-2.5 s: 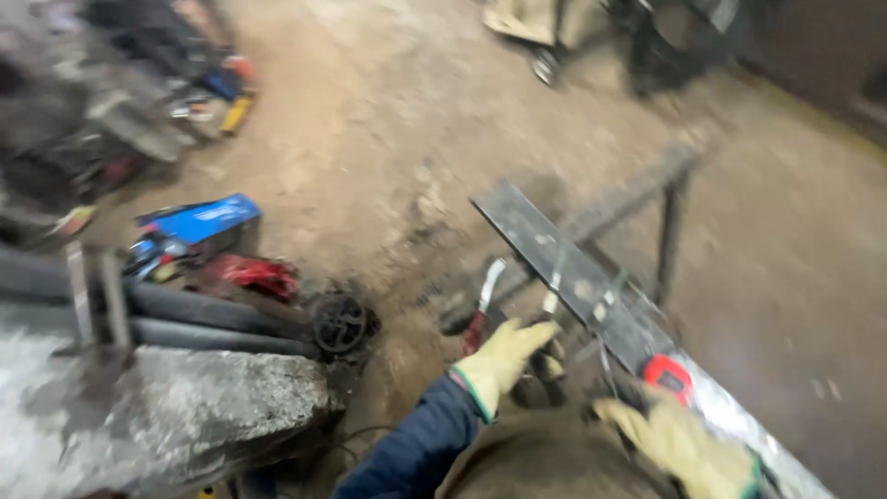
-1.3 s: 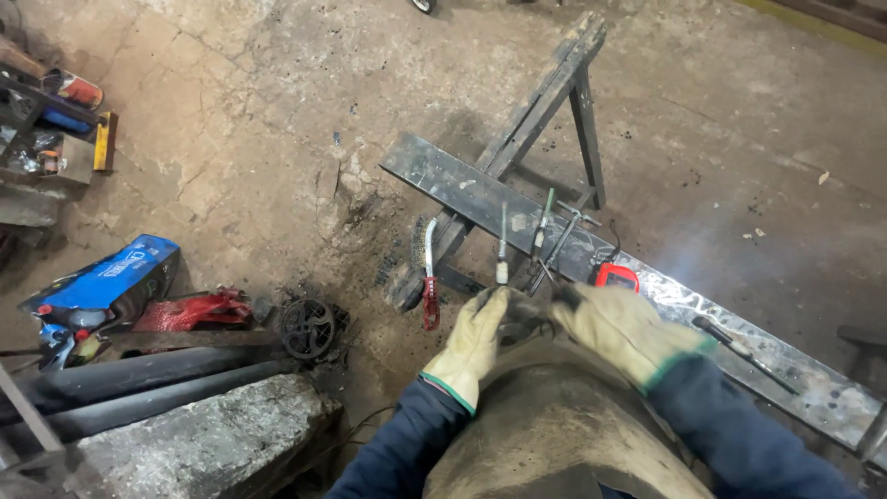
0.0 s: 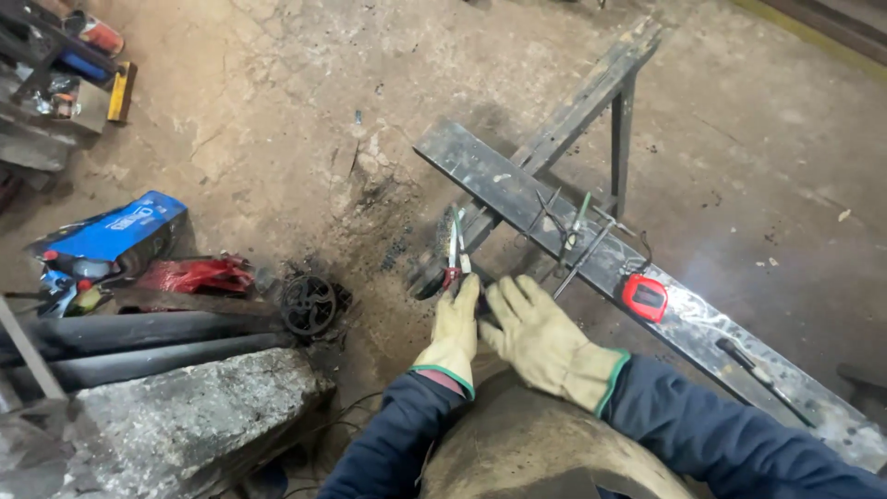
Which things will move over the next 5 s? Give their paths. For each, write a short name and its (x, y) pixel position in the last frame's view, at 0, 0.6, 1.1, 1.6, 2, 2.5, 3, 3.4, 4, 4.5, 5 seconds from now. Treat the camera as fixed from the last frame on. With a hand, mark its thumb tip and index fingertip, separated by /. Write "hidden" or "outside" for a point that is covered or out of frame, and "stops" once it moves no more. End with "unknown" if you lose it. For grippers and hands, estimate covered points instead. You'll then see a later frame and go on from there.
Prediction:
thin metal rod with green tip and tape band: (464, 261) (411, 179) (511, 156) (448, 116) (496, 178) (555, 263) (565, 280) (566, 285) (570, 285) stops
yellow leather work glove with green cuff: hidden hidden (544, 286) (501, 153) stops
left hand: (471, 278)/(475, 279) (428, 192)/(424, 208) (505, 173)/(494, 175) (445, 129)/(438, 136) (489, 194)/(508, 212) (551, 291)/(561, 299) (550, 300)/(577, 327) (543, 300)/(575, 332) (568, 309)/(581, 309) (564, 307)/(585, 325) (562, 312)/(583, 332)
right hand: (504, 343)/(488, 317) (502, 317)/(490, 290) (542, 314)/(521, 291) (611, 313)/(605, 279) (550, 243)/(552, 228) (567, 271)/(559, 267) (572, 292)/(560, 296) (581, 289)/(562, 289) (581, 291)/(573, 286) (584, 285)/(572, 281) (584, 291)/(572, 295)

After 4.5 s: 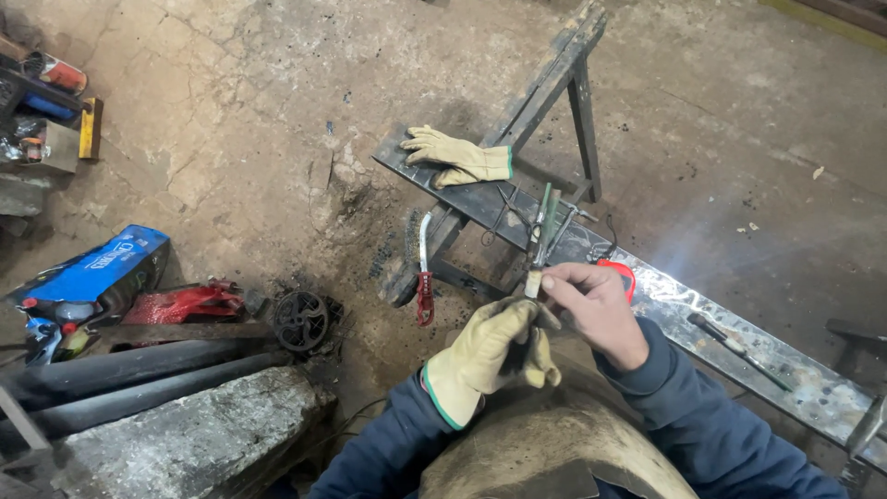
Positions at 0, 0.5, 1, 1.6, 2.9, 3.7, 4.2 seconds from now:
thin metal rod with green tip and tape band: (534, 281) (536, 282) (528, 306) (535, 318) (532, 339) (537, 348) (543, 353)
left hand: (525, 305)/(550, 321) (521, 311)/(547, 328) (538, 325)/(541, 328) (534, 339)/(528, 355) (530, 358)/(532, 368) (523, 348)/(534, 370) (531, 354)/(534, 380)
right hand: (548, 280)/(538, 277) (550, 286)/(539, 291) (545, 311)/(536, 286) (544, 310)/(539, 297) (549, 351)/(543, 335) (548, 353)/(545, 336) (554, 359)/(557, 345)

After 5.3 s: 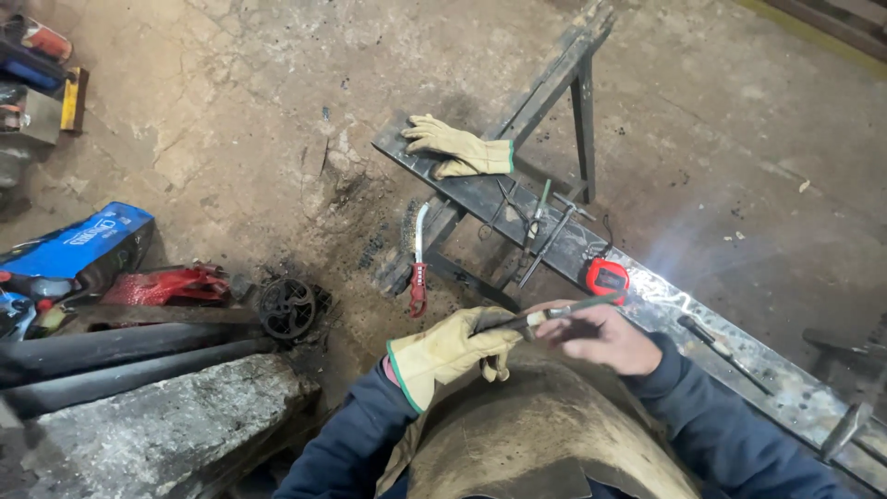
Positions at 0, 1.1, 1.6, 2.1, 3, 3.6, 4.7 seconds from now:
thin metal rod with green tip and tape band: (538, 317) (531, 295) (527, 314) (532, 317) (539, 340) (535, 348) (540, 349)
left hand: (514, 337)/(523, 329) (520, 317)/(518, 315) (523, 328)/(522, 332) (521, 331)/(517, 338) (526, 347)/(518, 365) (533, 358)/(513, 376) (533, 355)/(510, 373)
right hand: (564, 345)/(539, 333) (549, 310)/(549, 291) (563, 329)/(546, 305) (548, 314)/(544, 304) (550, 338)/(547, 332) (550, 360)/(554, 347) (549, 344)/(548, 338)

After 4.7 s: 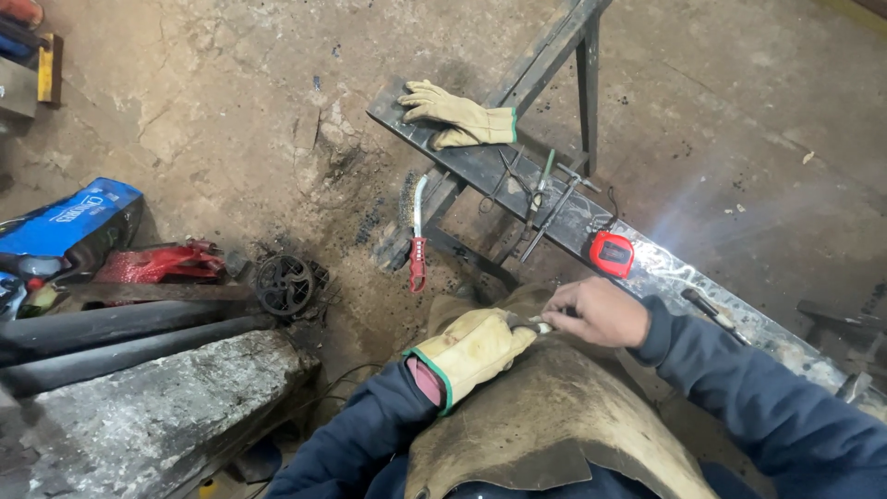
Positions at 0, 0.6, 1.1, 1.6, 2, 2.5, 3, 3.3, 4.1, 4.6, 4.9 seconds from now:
thin metal rod with green tip and tape band: (542, 327) (540, 337) (540, 333) (538, 342) (538, 338) (555, 350) (529, 277) (534, 274) (520, 268) (530, 281) (533, 291)
left hand: (535, 334)/(511, 351) (533, 346)/(511, 349) (535, 344)/(514, 347) (533, 351)/(512, 348) (533, 354)/(520, 349) (537, 358)/(532, 346) (509, 301)/(518, 296) (513, 291)/(522, 295) (512, 294)/(521, 312) (520, 306)/(524, 325) (523, 315)/(519, 331)
right hand: (550, 323)/(549, 317) (549, 340)/(551, 332) (549, 339)/(547, 329) (550, 349)/(553, 339) (551, 343)/(558, 331) (550, 345)/(548, 344) (552, 325)/(547, 337) (543, 303)/(559, 304) (549, 297)/(549, 281) (549, 308)/(535, 289) (544, 294)/(542, 275)

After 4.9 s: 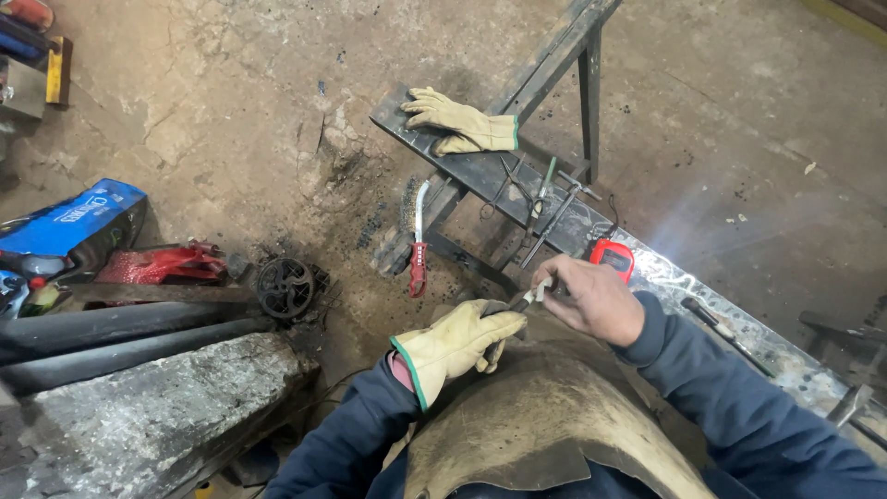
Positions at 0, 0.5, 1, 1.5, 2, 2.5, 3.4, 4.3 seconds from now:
thin metal rod with green tip and tape band: (531, 295) (531, 306) (530, 312) (537, 315) (546, 332) (532, 285) (538, 297) (544, 326)
left hand: (521, 319)/(517, 335) (519, 333)/(507, 321) (521, 337)/(510, 322) (513, 336)/(500, 326) (514, 342)/(520, 320) (517, 310)/(514, 302) (524, 319)/(516, 314) (523, 343)/(511, 334)
right hand: (542, 298)/(540, 279) (538, 298)/(540, 280) (544, 324)/(538, 302) (544, 308)/(544, 299) (561, 327)/(559, 335) (542, 301)/(533, 300) (551, 304)/(555, 294) (551, 327)/(553, 308)

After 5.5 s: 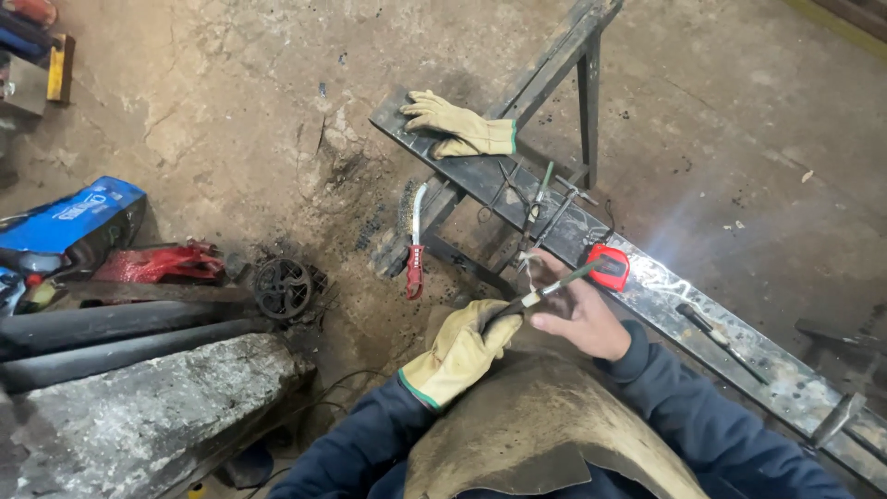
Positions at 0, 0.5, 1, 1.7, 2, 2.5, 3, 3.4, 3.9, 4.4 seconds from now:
thin metal rod with green tip and tape band: (532, 298) (530, 298) (536, 295) (547, 312) (561, 352) (533, 311) (539, 302) (539, 304) (533, 320) (548, 331)
left hand: (519, 323)/(515, 317) (516, 321)/(516, 316) (523, 320)/(520, 312) (528, 331)/(519, 319) (531, 352)/(523, 339) (516, 328)/(514, 319) (524, 324)/(521, 315) (513, 319)/(509, 303) (504, 329)/(519, 302) (513, 342)/(518, 321)
right hand: (533, 319)/(532, 262) (535, 312)/(535, 311) (542, 310)/(544, 307) (559, 310)/(573, 302) (563, 291)/(577, 279) (561, 357)/(555, 349) (548, 347)/(547, 343) (555, 332)/(559, 308) (544, 319)/(546, 307) (603, 289)/(596, 295)

